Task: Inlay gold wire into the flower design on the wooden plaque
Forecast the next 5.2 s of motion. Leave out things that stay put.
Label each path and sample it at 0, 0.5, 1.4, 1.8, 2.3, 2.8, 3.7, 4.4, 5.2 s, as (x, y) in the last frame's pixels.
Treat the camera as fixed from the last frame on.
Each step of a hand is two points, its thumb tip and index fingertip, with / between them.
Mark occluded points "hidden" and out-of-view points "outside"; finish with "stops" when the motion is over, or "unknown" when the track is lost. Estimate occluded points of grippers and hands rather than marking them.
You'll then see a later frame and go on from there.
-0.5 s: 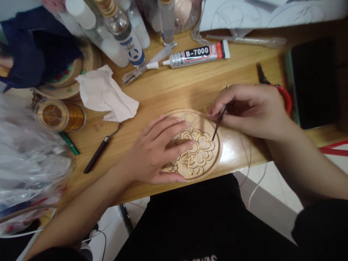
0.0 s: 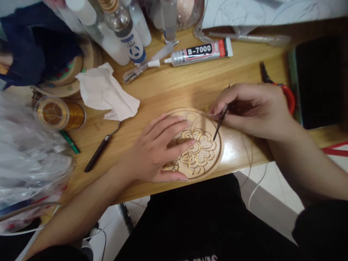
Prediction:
black tweezers: (220, 121) (218, 121) (228, 131) (220, 123) (217, 125) (217, 124) (221, 136) (218, 131) (221, 141)
strand of gold wire: (250, 143) (249, 142) (239, 154) (227, 142) (229, 142) (231, 142) (233, 155) (231, 154) (228, 166)
left hand: (189, 181)/(193, 144) (189, 179)/(195, 142) (191, 176)/(193, 141) (191, 176)/(192, 141) (191, 175)/(193, 140) (190, 173)/(193, 141) (189, 169)/(193, 141) stops
right hand: (215, 116)/(218, 116) (215, 117)/(215, 117) (206, 141)/(188, 141) (209, 136)/(188, 136) (205, 135)/(189, 141) (204, 132)/(191, 140) (206, 143)/(194, 142) (205, 139)/(191, 141) (205, 143)/(192, 141)

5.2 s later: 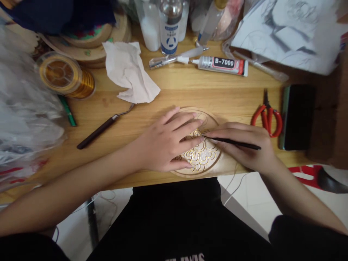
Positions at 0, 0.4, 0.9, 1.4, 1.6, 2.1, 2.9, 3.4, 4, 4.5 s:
round wooden plaque with flower design: (195, 143) (195, 143) (195, 143) (193, 143) (193, 143) (193, 150) (195, 146) stops
black tweezers: (233, 142) (234, 140) (233, 140) (232, 145) (230, 148) (245, 149) (229, 135) (227, 133) (225, 140) (222, 147)
strand of gold wire: (236, 164) (236, 166) (235, 165) (232, 182) (231, 197) (242, 210) (249, 164) (242, 157) (233, 171) (230, 190)
left hand: (193, 163)/(201, 140) (191, 163)/(200, 141) (192, 163)/(201, 140) (191, 163)/(201, 141) (191, 164)/(201, 141) (191, 188)/(201, 139) (220, 178)/(200, 139) (221, 177)/(200, 138) (220, 174)/(199, 138) (219, 171)/(200, 139)
right hand: (216, 142)/(206, 137) (216, 142)/(207, 138) (214, 141)/(207, 137) (211, 142)/(205, 139) (210, 142)/(205, 139) (225, 142)/(219, 137) (212, 140)/(202, 137) (211, 137)/(199, 136) (206, 138)/(198, 136) (206, 141)/(198, 136)

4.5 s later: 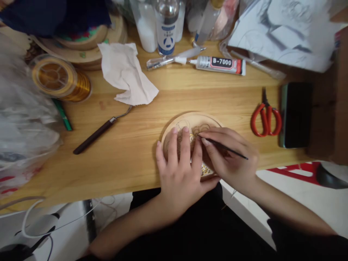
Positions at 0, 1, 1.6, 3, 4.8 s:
round wooden plaque with flower design: (194, 146) (195, 146) (196, 146) (197, 148) (201, 147)
black tweezers: (223, 147) (267, 141) (254, 141) (257, 138) (299, 147)
strand of gold wire: (234, 191) (234, 191) (236, 184) (234, 181) (254, 171)
left hand: (220, 171)/(200, 139) (220, 169)/(198, 137) (220, 169)/(198, 137) (223, 173)/(199, 135) (206, 186)/(195, 138)
right hand: (206, 141)/(199, 137) (256, 141)/(261, 117) (232, 144)/(234, 139) (230, 141)/(238, 135) (284, 138)/(263, 130)

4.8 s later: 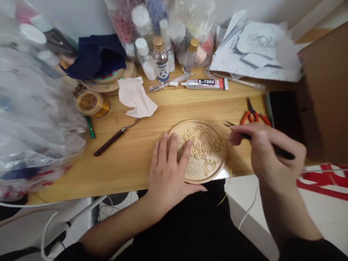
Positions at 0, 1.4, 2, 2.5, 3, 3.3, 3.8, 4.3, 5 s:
black tweezers: (258, 140) (209, 129) (210, 138) (209, 137) (207, 130) (206, 129) (210, 138) (211, 136) (211, 140)
strand of gold wire: (229, 163) (226, 155) (227, 176) (231, 172) (232, 166) (235, 165) (238, 181) (236, 177) (238, 190)
left hand: (203, 189)/(188, 142) (213, 183)/(189, 141) (213, 180)/(189, 141) (214, 182)/(189, 141) (213, 181)/(189, 141) (213, 182)/(189, 140) (213, 179)/(189, 141) stops
right hand: (248, 134)/(231, 129) (196, 138)/(192, 137) (194, 141)/(192, 139) (195, 142)/(192, 139) (196, 140)/(191, 139) (195, 139)/(192, 139) (194, 142)/(193, 140) stops

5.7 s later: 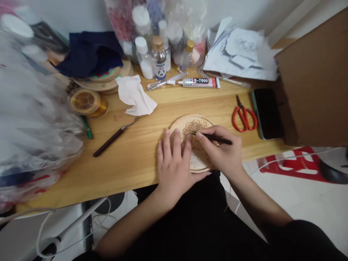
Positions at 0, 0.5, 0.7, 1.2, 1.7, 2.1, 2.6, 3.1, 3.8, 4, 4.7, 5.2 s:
round wooden plaque with flower design: (192, 144) (196, 143) (194, 141) (187, 132) (186, 130) (186, 129) (186, 129) (186, 130) (185, 130) (185, 130) (188, 128) (186, 126)
black tweezers: (213, 138) (245, 126) (237, 123) (226, 113) (199, 124) (199, 125) (199, 126) (195, 129) (192, 134) (192, 134) (242, 112) (226, 123)
strand of gold wire: (230, 183) (219, 159) (219, 159) (219, 159) (223, 182) (226, 182) (224, 181) (222, 178) (216, 180) (214, 178) (214, 154) (214, 154)
left hand: (209, 169)/(189, 136) (212, 166)/(185, 136) (206, 164)/(180, 136) (185, 160)/(176, 130) (180, 154)/(177, 130) (180, 152)/(176, 130) (182, 160)/(176, 129) (180, 157)/(175, 130) (180, 156)/(174, 130) (181, 156)/(175, 131) (185, 158)/(177, 128) (185, 153)/(177, 126)
right hand: (199, 134)/(198, 135) (227, 121)/(232, 121) (221, 119)/(222, 119) (205, 111)/(206, 109) (186, 130)/(182, 123) (186, 130)/(182, 121) (185, 131)/(181, 125) (183, 131)/(178, 126) (182, 134)/(176, 128) (181, 133)/(176, 128) (230, 111)/(231, 105) (244, 112)/(248, 101)

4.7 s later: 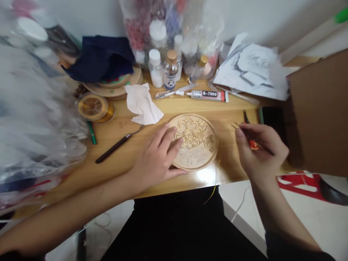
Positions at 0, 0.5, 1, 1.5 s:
black tweezers: (250, 136) (231, 140) stops
red-handled scissors: (252, 139) (247, 130) (293, 135) (270, 133)
right hand: (237, 132)/(238, 126) (250, 130)/(255, 119) (290, 131)/(290, 126) (277, 137)/(250, 121)

